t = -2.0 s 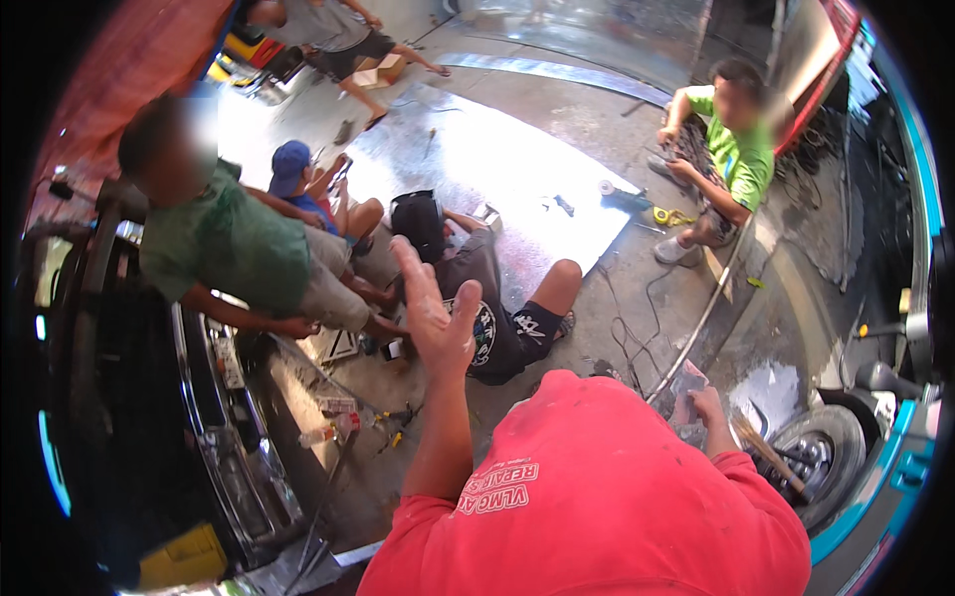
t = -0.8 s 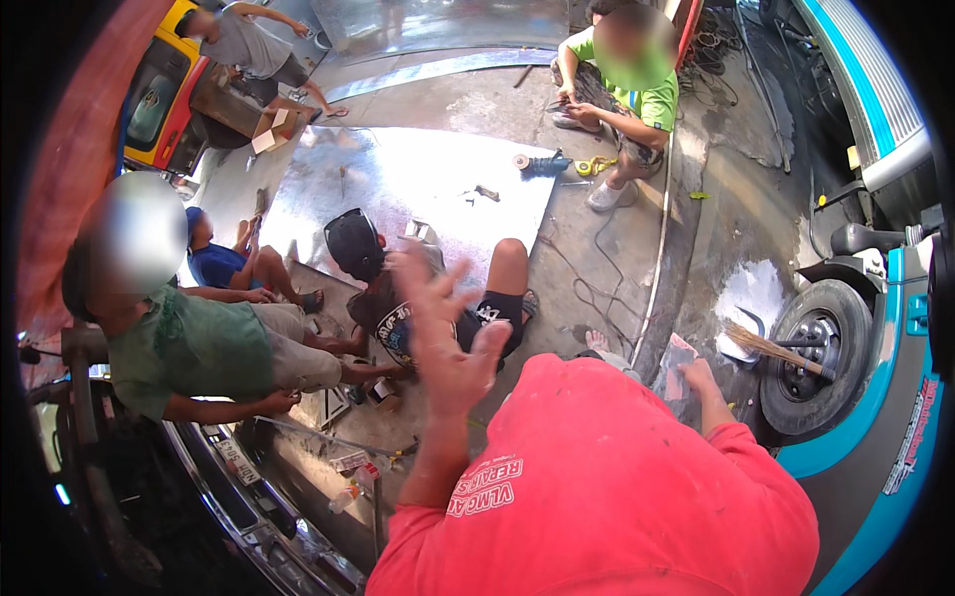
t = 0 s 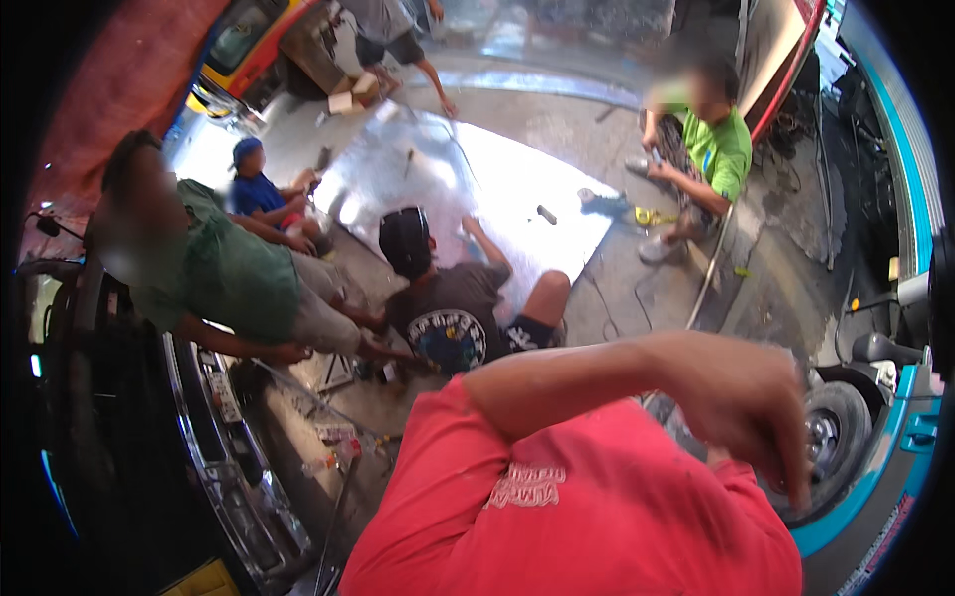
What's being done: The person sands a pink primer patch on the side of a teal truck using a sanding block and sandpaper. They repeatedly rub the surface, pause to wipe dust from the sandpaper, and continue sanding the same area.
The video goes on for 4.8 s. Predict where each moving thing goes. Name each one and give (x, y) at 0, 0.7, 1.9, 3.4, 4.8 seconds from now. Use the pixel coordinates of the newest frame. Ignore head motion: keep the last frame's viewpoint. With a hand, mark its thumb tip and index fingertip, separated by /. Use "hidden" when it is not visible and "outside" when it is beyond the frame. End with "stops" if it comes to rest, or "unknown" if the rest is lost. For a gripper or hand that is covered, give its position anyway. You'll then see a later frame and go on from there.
metal spreader with pink filler on its edge: (692, 398) (697, 377) (375, 458) (485, 365) (795, 369)
plain grey metal spreader: (694, 400) (706, 360) (378, 362) (562, 404) (789, 401)
left hand: (735, 468)/(761, 474) (583, 397)/(588, 407) (393, 474)/(375, 458) (429, 400)/(465, 351) (683, 418)/(696, 393)
right hand: (691, 397)/(692, 395) (708, 369)/(704, 367) (392, 383)/(356, 322) (565, 397)/(537, 406) (821, 388)/(792, 365)

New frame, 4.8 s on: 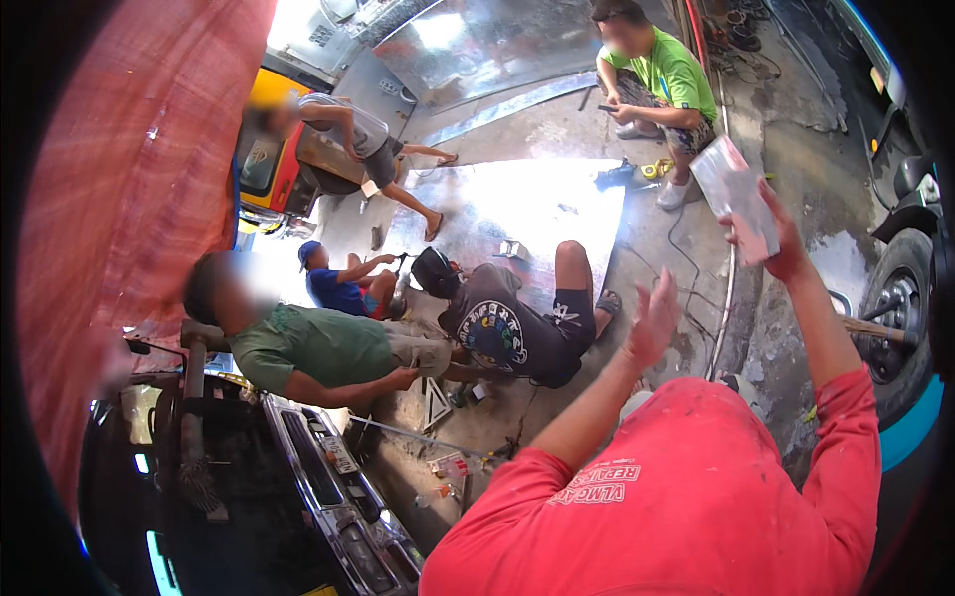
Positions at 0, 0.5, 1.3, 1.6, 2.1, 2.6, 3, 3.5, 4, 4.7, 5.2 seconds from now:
metal spreader with pink filler on its edge: (725, 182) (691, 192) (668, 191) (632, 265) (717, 254) (775, 258) (780, 274) (740, 239) (733, 229) (671, 350) (399, 391)
plain grey metal spreader: (745, 218) (706, 221) (709, 231) (676, 320) (712, 178) (767, 209) (784, 236) (760, 274) (749, 299) (721, 336) (573, 350)
left hand: (632, 281)/(668, 267) (323, 577)/(190, 422) (690, 390)/(734, 393) (611, 277)/(639, 269) (711, 286)/(702, 259) (763, 293)/(756, 283) (762, 293)/(761, 280) (738, 267)/(734, 258) (734, 259)/(728, 253) (672, 340)/(677, 334) (397, 389)/(397, 379)
right hand: (764, 180)/(728, 184) (703, 190)/(692, 183) (728, 199)/(685, 201) (701, 293)/(654, 288) (761, 173)/(698, 124) (818, 199)/(758, 158) (809, 220)/(770, 198) (779, 241)/(746, 227) (756, 255)/(737, 245) (721, 300)/(711, 305) (553, 322)/(556, 327)

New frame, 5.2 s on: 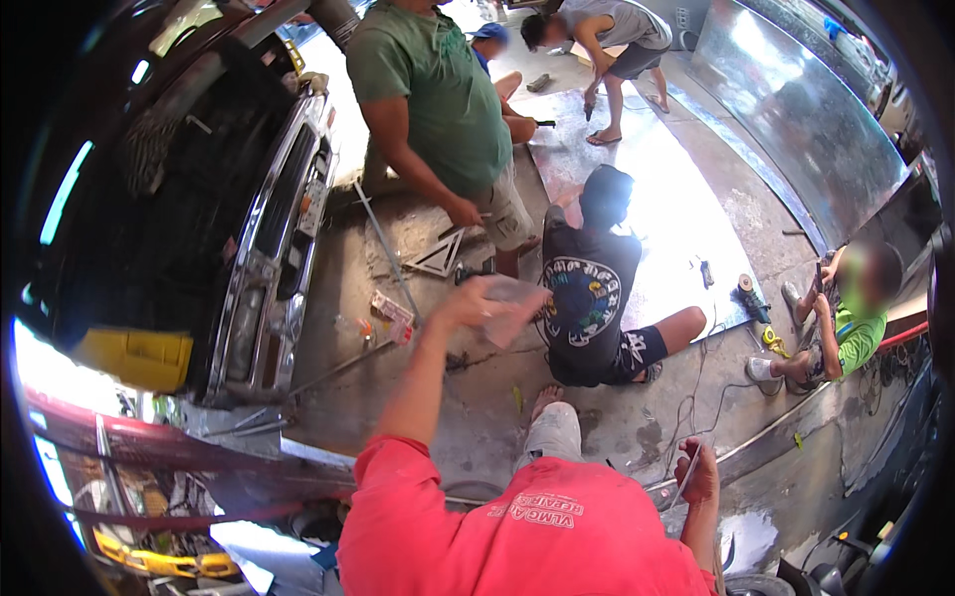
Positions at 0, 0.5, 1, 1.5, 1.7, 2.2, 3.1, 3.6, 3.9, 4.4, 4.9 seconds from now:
metal spreader with pink filler on its edge: (509, 308) (418, 150) (464, 213) (554, 331) (606, 364) (697, 532) (556, 467) (508, 475) (436, 564) (363, 585) (455, 590)
plain grey metal spreader: (688, 474) (665, 417) (655, 417) (664, 444) (682, 475) (698, 552) (563, 521) (520, 540) (485, 577) outside outside
left hand: (515, 308)/(517, 289) (417, 143)/(421, 140) (458, 208)/(470, 201) (551, 332)/(563, 332) (603, 371)/(609, 365) (683, 522)/(689, 522) (544, 455)/(553, 464) (497, 462)/(506, 469) (437, 543)/(449, 564) (372, 573)/(385, 587) (430, 577)/(453, 572)
right hand: (706, 443)/(693, 436) (674, 382)/(657, 382) (674, 383)/(650, 382) (701, 428)/(666, 407) (718, 463)/(695, 441) (729, 553)/(722, 532) (593, 542)/(603, 514) (537, 570)/(565, 544) outside/(522, 589) outside outside

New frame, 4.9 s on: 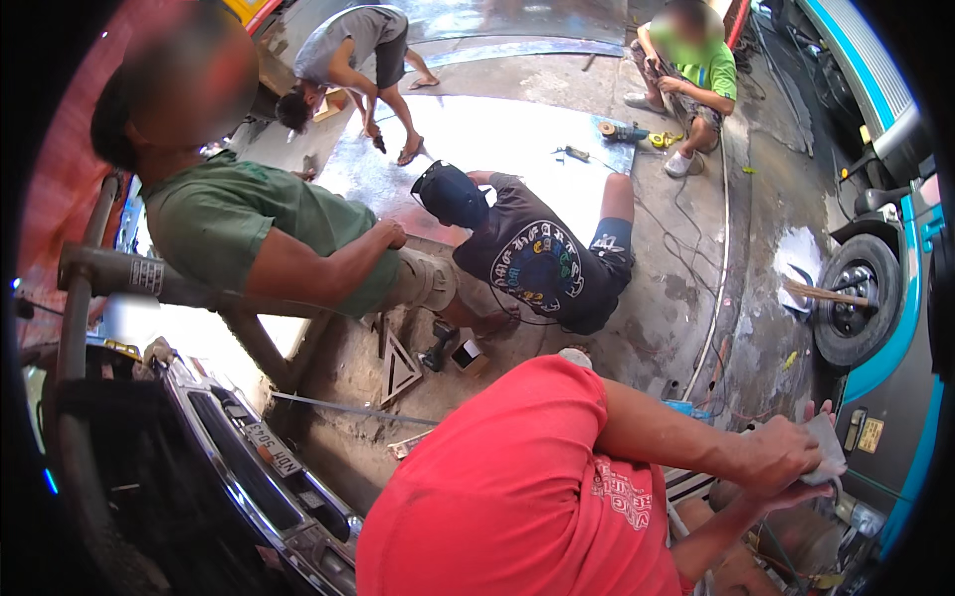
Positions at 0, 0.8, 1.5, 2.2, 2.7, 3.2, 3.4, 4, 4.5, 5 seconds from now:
metal spreader with pink filler on its edge: (821, 466) (813, 437) (789, 372) (724, 441) (805, 345) (798, 375) (796, 390) (805, 442) (768, 473) (749, 449)
plain grey metal spreader: (824, 438) (798, 451) (733, 482) (800, 467) (806, 413) (806, 424) (801, 437) (804, 474) (795, 458) (716, 519)
left hand: (801, 489)/(806, 466) (803, 447)/(803, 438) (809, 359)/(805, 361) (749, 424)/(749, 412) (804, 360)/(803, 330) (792, 407)/(802, 386) (782, 422)/(795, 400) (784, 469)/(801, 457) (759, 479)/(761, 472) (741, 449)/(747, 450)
right hand: (831, 478)/(830, 433) (818, 464)/(816, 437) (749, 490)/(740, 478) (806, 480)/(806, 469) (807, 417)/(802, 407) (807, 424)/(808, 412) (799, 438)/(800, 426) (798, 475)/(806, 462) (790, 468)/(790, 455) (732, 521)/(731, 508)

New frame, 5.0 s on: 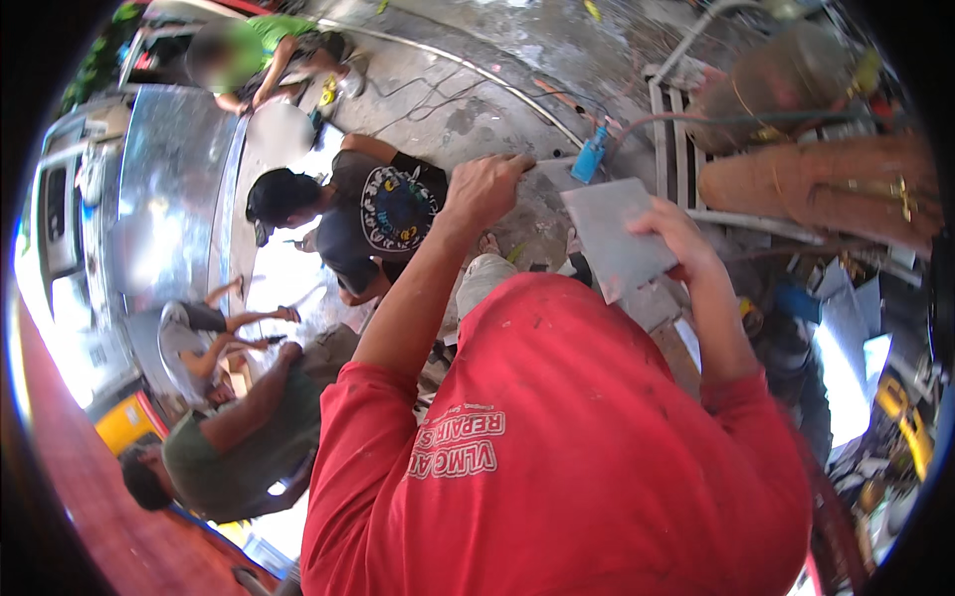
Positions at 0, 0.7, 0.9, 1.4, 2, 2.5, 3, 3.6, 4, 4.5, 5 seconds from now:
metal spreader with pink filler on its edge: (525, 164) (479, 146) (523, 204) (501, 221) (610, 204) (578, 213) (543, 118) (600, 38) (577, 54) outside outside
plain grey metal spreader: (618, 237) (531, 170) (523, 145) (587, 282) (685, 256) (595, 248) (513, 154) (592, 58) (574, 66) outside outside
left hand: (515, 181)/(529, 166) (497, 180)/(486, 162) (508, 227)/(500, 199) (509, 208)/(519, 195) (610, 179)/(616, 181) (554, 99)/(639, 143) (584, 107)/(612, 110) (431, 133)/(468, 134) (358, 68)/(360, 71) outside outside
right hand: (633, 216)/(622, 204) (546, 127)/(521, 106) (537, 116)/(502, 98) (616, 263)/(599, 252) (718, 244)/(705, 230) (610, 218)/(605, 195) (557, 138)/(552, 146) (611, 33)/(603, 42) (579, 43)/(582, 54) outside outside

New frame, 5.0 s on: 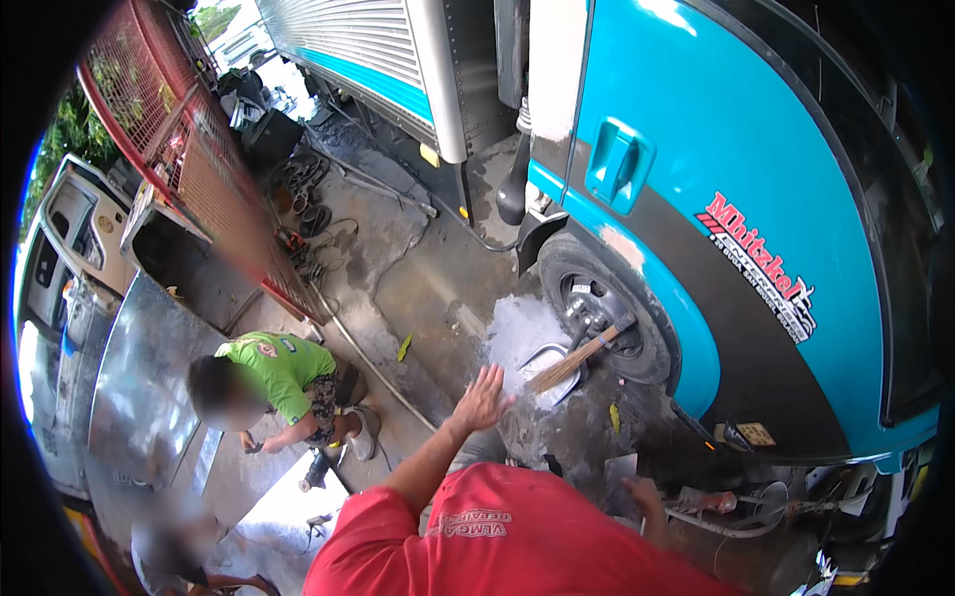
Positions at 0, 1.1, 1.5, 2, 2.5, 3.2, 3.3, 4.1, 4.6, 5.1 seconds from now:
metal spreader with pink filler on its edge: (621, 480) hidden hidden hidden hidden hidden hidden (497, 276) (501, 173) (525, 157)
plain grey metal spreader: (622, 489) hidden hidden hidden hidden (600, 352) (591, 351) (585, 398) (539, 395) (448, 301)
left hand: (512, 399)/(497, 366) (590, 110)/(561, 76) (568, 131)/(541, 108) (561, 16)/(527, 2) (556, 115)/(535, 99) (473, 356)/(466, 367) (473, 348)/(465, 357) (487, 278)/(490, 281) (491, 164)/(505, 165) (522, 149)/(531, 150)
right hand: (623, 482)/(629, 489) (634, 398)/(643, 407) (638, 381)/(647, 391) (634, 396)/(641, 411) (628, 411)/(635, 432) (601, 359)/(605, 368) (596, 355)/(598, 358) (604, 388)/(603, 383) (572, 372)/(558, 364) (482, 281)/(483, 282)

